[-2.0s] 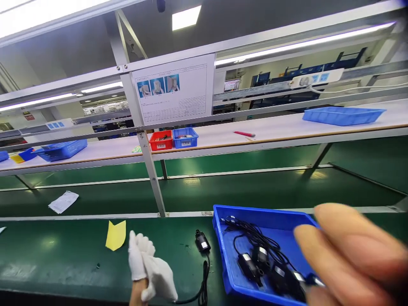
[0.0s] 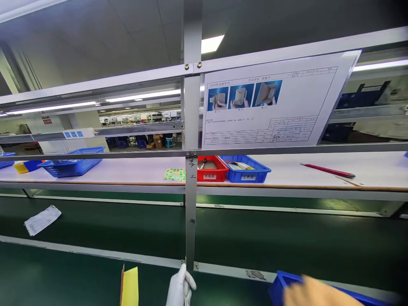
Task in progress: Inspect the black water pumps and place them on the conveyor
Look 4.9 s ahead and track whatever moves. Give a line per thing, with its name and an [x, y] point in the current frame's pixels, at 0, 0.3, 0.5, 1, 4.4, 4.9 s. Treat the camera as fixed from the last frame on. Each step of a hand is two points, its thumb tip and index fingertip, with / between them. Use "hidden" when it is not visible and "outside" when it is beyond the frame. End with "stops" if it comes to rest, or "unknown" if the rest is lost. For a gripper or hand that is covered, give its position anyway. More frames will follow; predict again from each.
small gray piece of tape: hidden [193, 223] [193, 222] [208, 263] hidden hidden
left hand: [184, 259]/[192, 286] [175, 264]/[183, 292] [175, 261]/[183, 285] [195, 285]/[208, 269] unknown

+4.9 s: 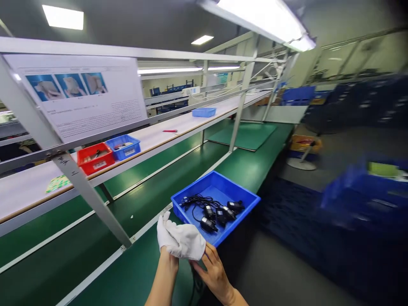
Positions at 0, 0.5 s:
left hand: [163, 212]/[168, 213] [231, 221]/[223, 216]
right hand: [195, 260]/[192, 250] [301, 251]/[271, 245]

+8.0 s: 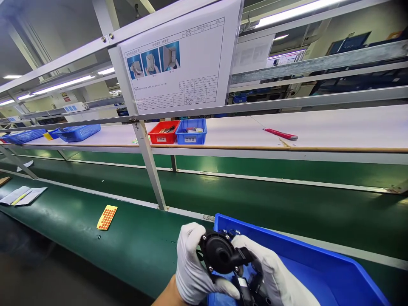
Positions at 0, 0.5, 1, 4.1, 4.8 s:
black water pump with cable: [221, 252] [217, 241] [209, 232] [201, 222] [204, 187]
left hand: outside/[200, 230] outside/[201, 228] outside/[200, 227] [242, 302]/[204, 227] unknown
right hand: [265, 259]/[244, 273] [264, 255]/[245, 272] [259, 252]/[245, 272] [245, 250]/[243, 270] [250, 208]/[242, 227]

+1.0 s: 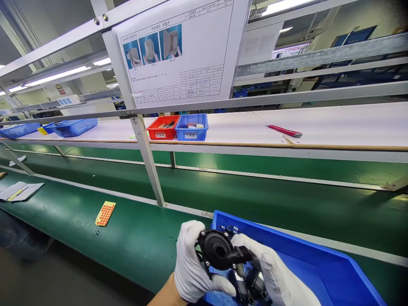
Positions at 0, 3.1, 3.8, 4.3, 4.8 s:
black water pump with cable: [219, 250] [215, 244] [183, 163] [268, 174] [286, 153]
left hand: outside/[199, 227] [242, 304]/[204, 227] unknown
right hand: [263, 255]/[246, 273] [247, 252]/[243, 271] [251, 207]/[242, 225] unknown

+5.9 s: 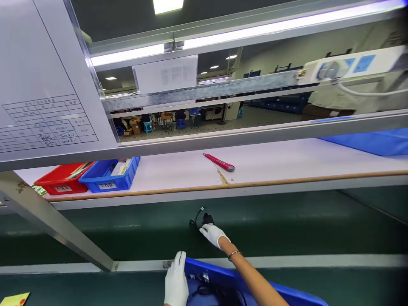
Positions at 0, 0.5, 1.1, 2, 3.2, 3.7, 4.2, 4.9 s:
black water pump with cable: [207, 223] [202, 278] stops
left hand: [177, 276]/[183, 253] [182, 275]/[184, 255] outside outside outside unknown
right hand: [202, 231]/[203, 226] outside outside outside unknown

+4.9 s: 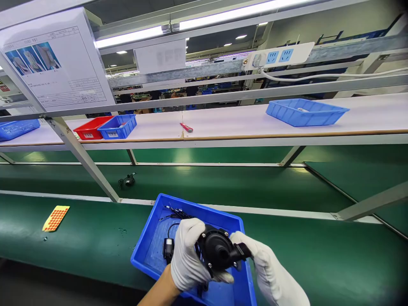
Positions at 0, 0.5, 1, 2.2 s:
right hand: [260, 255]/[238, 264] [263, 255]/[242, 267] [262, 251]/[242, 268] [254, 243]/[243, 265]

